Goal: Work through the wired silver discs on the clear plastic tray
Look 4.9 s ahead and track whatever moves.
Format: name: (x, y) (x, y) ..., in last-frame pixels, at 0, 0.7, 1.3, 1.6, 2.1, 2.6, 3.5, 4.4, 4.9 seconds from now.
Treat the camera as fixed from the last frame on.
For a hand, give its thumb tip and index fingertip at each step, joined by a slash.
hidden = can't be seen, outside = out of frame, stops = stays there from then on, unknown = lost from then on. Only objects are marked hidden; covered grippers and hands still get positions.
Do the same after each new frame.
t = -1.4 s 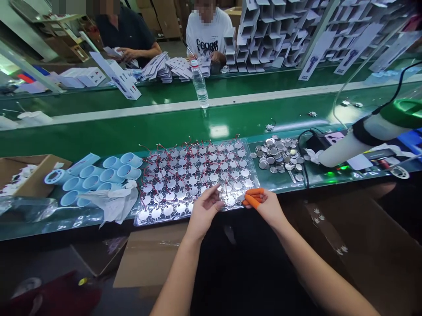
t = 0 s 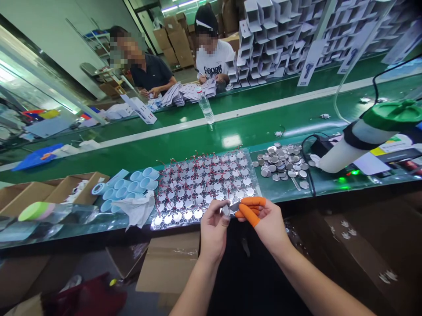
flat metal pry tool: (235, 207) (235, 207) (239, 210) (242, 216) (245, 217) (246, 216) (265, 210) (280, 193) hidden
wired silver disc: (226, 211) (229, 209) (230, 212) (232, 217) (233, 220) (232, 220) (243, 211) (224, 199) (228, 161)
left hand: (229, 215)/(227, 204) (229, 215)/(226, 202) (230, 217)/(228, 203) (238, 225)/(235, 213) (240, 229)/(237, 217) (238, 229)/(235, 215) (257, 218)/(252, 204) (236, 199)/(239, 188) unknown
right hand: (240, 208)/(242, 202) (242, 210)/(245, 205) (245, 211)/(247, 205) (246, 216)/(248, 211) (247, 219)/(249, 213) (248, 217)/(251, 211) (273, 210)/(269, 206) (287, 188)/(287, 187) unknown

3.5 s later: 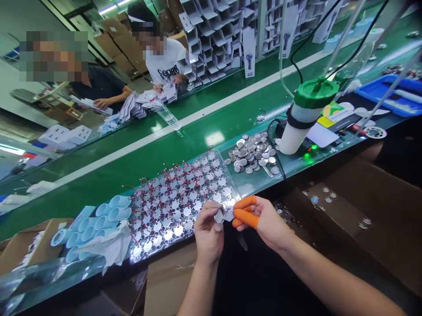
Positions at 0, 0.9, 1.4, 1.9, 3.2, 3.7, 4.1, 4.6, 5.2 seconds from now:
flat metal pry tool: (230, 215) (251, 188) hidden hidden (242, 181) (245, 182) (235, 198) (230, 199) (228, 198)
wired silver disc: (219, 217) (203, 207) (201, 165) (199, 136) (215, 137) stops
left hand: (221, 228)/(216, 213) (209, 207)/(211, 195) unknown
right hand: (235, 215)/(236, 208) (255, 182)/(257, 180) unknown

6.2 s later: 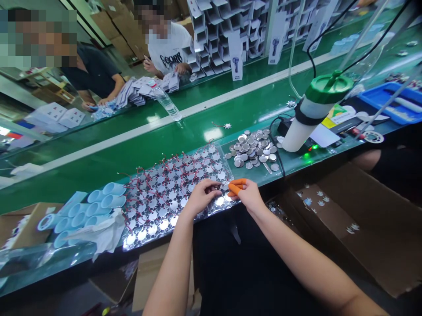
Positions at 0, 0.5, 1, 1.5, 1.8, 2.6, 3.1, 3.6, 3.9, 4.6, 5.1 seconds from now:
flat metal pry tool: (226, 186) (229, 189) (229, 189) (239, 180) hidden hidden hidden hidden hidden hidden hidden
wired silver disc: (223, 186) (224, 188) (222, 188) (209, 178) (246, 141) (208, 162) (198, 131) (204, 130) stops
left hand: (221, 192)/(222, 185) (224, 193)/(225, 187) (221, 191)/(223, 185) (214, 175)/(212, 169) (251, 142)/(251, 137) (214, 166)/(213, 160) (201, 129)/(198, 126) (200, 180)/(205, 172) (205, 174)/(204, 166) (208, 205)/(211, 190) (214, 209)/(213, 202)
right hand: (228, 184)/(232, 184) (230, 188)/(233, 185) (231, 189)/(234, 185) (240, 176)/(244, 176) (243, 169)/(245, 169) (240, 168)/(242, 168) (240, 169)/(242, 168) (239, 170)/(242, 169) stops

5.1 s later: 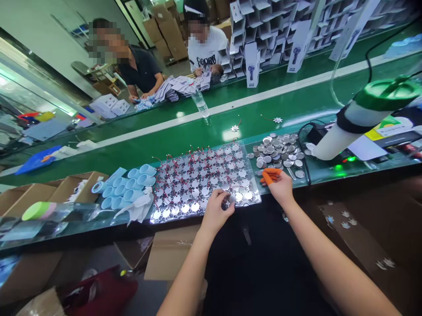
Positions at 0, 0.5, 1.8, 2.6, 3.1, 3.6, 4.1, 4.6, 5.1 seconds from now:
flat metal pry tool: hidden hidden (244, 202) (240, 202) (238, 203) (244, 199) (237, 197) stops
wired silver disc: hidden hidden (238, 197) (238, 197) (234, 201) (221, 193) (226, 195) stops
left hand: (233, 203)/(232, 196) (231, 202)/(226, 193) (234, 205)/(238, 196) (234, 206)/(240, 197) (231, 204)/(238, 197) (222, 195)/(223, 187) (226, 199)/(224, 189) stops
right hand: (262, 173)/(266, 172) (261, 174)/(265, 171) (247, 203)/(249, 201) (245, 203)/(243, 199) (245, 205)/(242, 200) (246, 197)/(248, 196) (240, 199)/(243, 194) stops

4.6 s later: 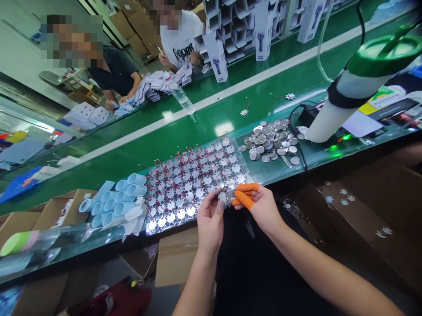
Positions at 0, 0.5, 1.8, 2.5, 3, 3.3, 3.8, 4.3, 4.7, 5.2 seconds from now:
flat metal pry tool: (231, 195) (231, 196) (234, 199) (234, 200) (250, 169) stops
wired silver disc: (222, 197) (222, 196) (201, 202) (210, 193) (221, 184) (226, 184) (234, 185) (218, 153) (208, 118) (206, 116)
left hand: (223, 202)/(219, 191) (221, 202)/(219, 190) (214, 202)/(209, 193) (229, 218)/(235, 204) (224, 194)/(226, 182) (267, 145)/(272, 132) (234, 199)/(233, 183) (225, 179)/(221, 167) (217, 126)/(210, 119) (225, 192)/(226, 179)
right hand: (235, 195)/(237, 190) (236, 197)/(238, 191) (236, 197)/(239, 194) (236, 198)/(240, 195) (252, 165)/(256, 164) stops

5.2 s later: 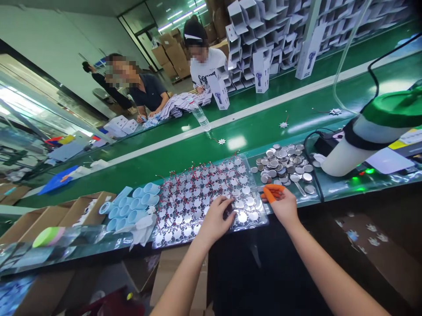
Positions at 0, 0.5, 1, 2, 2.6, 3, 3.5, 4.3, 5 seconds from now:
flat metal pry tool: (261, 193) (249, 216) (247, 215) (243, 217) (244, 212) (247, 210) (243, 217) (244, 216) (250, 211)
wired silver disc: hidden (242, 219) (242, 219) (242, 219) (242, 219) (242, 219) (238, 217) (238, 217) (224, 211)
left hand: (233, 214)/(236, 201) (237, 220)/(241, 210) (237, 219)/(240, 209) (237, 219)/(240, 208) (237, 217)/(239, 209) (235, 218)/(238, 209) (235, 223)/(237, 212) (237, 223)/(244, 220) (221, 215)/(223, 203)
right hand: (265, 189)/(268, 187) (251, 214)/(254, 212) (248, 213)/(252, 211) (246, 218)/(248, 215) (246, 210)/(251, 208) (250, 208)/(255, 206) (245, 215)/(250, 212) (245, 215)/(249, 212) (252, 209)/(256, 207)

